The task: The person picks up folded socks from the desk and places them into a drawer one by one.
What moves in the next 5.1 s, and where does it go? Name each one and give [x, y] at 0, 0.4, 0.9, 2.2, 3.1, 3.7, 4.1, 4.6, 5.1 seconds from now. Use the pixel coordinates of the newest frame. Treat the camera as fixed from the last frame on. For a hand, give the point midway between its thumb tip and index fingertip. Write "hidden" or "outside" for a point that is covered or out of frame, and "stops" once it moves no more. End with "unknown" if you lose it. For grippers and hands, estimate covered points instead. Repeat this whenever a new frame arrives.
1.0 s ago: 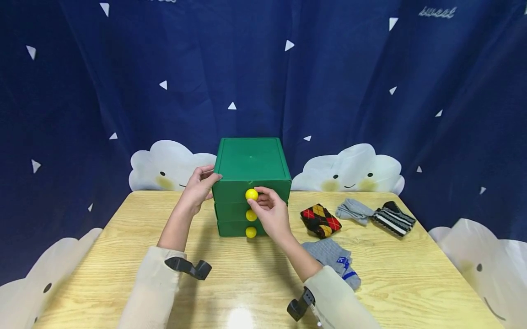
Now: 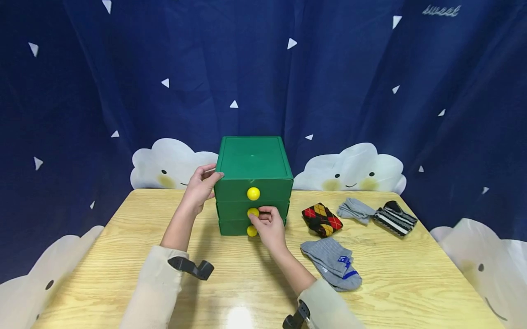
green drawer with yellow knob: [253, 213] [252, 214] [252, 227] [252, 262] stops
right hand: [257, 212] [256, 215] [255, 231] [256, 269] [317, 244] [335, 250] [336, 262] [335, 254] [334, 246]

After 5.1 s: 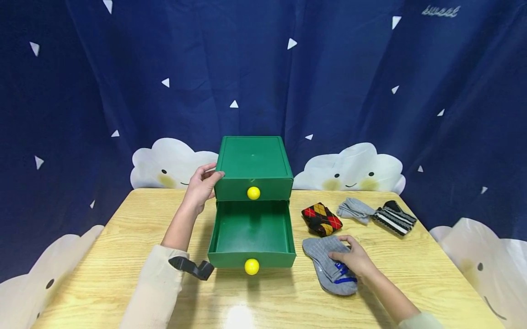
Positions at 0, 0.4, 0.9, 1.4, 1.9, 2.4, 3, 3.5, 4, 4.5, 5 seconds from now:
gray socks with blue markings: [331, 265] [330, 262] [329, 248] [325, 239] [311, 233] [290, 228] [273, 229] [259, 229] [250, 226] [245, 226] [240, 224]
right hand: [334, 246] [332, 240] [334, 225] [331, 216] [318, 209] [298, 207] [283, 207] [270, 209] [261, 209] [258, 209] [250, 209]

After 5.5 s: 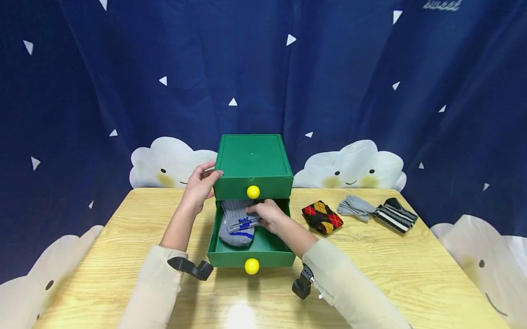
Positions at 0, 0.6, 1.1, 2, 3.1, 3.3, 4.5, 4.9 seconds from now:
right hand: [250, 208] [257, 209] [264, 207] [328, 198] [332, 213] [332, 213] [339, 198] [330, 201]

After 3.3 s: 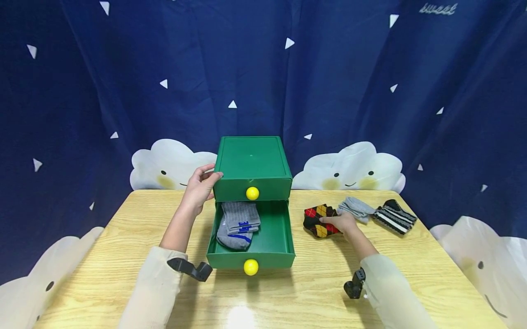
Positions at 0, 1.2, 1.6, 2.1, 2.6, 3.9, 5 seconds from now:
red, yellow and black argyle socks: [322, 220] [323, 208] [315, 213] [298, 221] [278, 224] [260, 232] [263, 224]
right hand: [332, 215] [338, 199] [329, 202] [310, 206] [290, 210] [272, 218] [269, 240]

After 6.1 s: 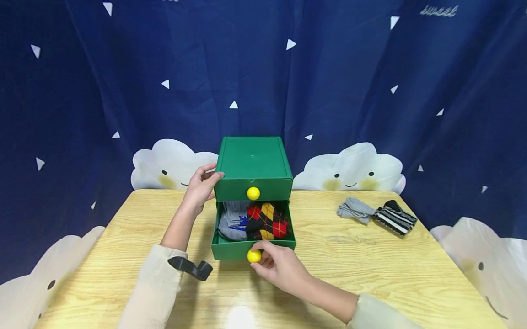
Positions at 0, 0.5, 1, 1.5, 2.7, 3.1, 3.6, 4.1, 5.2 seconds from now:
green drawer with yellow knob: [254, 252] [253, 226] [253, 212] stops
green drawer with yellow knob: hidden hidden [252, 229] [252, 229] [252, 230] [252, 246] [251, 270] [251, 282] [252, 282]
right hand: [254, 260] [253, 232] [253, 215] [258, 217] [253, 231] [253, 250] [252, 276] [253, 288] [336, 221]

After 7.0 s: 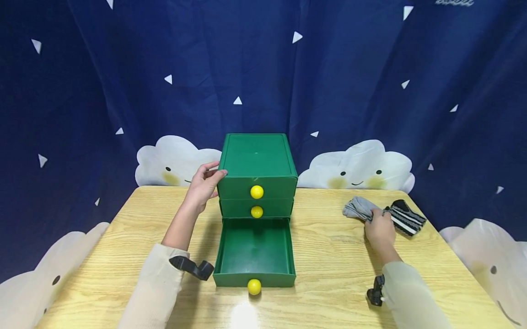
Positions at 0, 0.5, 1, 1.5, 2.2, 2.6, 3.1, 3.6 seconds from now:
plain light gray socks: [361, 208] [355, 207] [351, 200] [339, 205] [313, 219] [287, 229] [264, 236] [249, 240]
right hand: [373, 215] [367, 211] [363, 205] [353, 208] [328, 222] [304, 229] [279, 234] [262, 236]

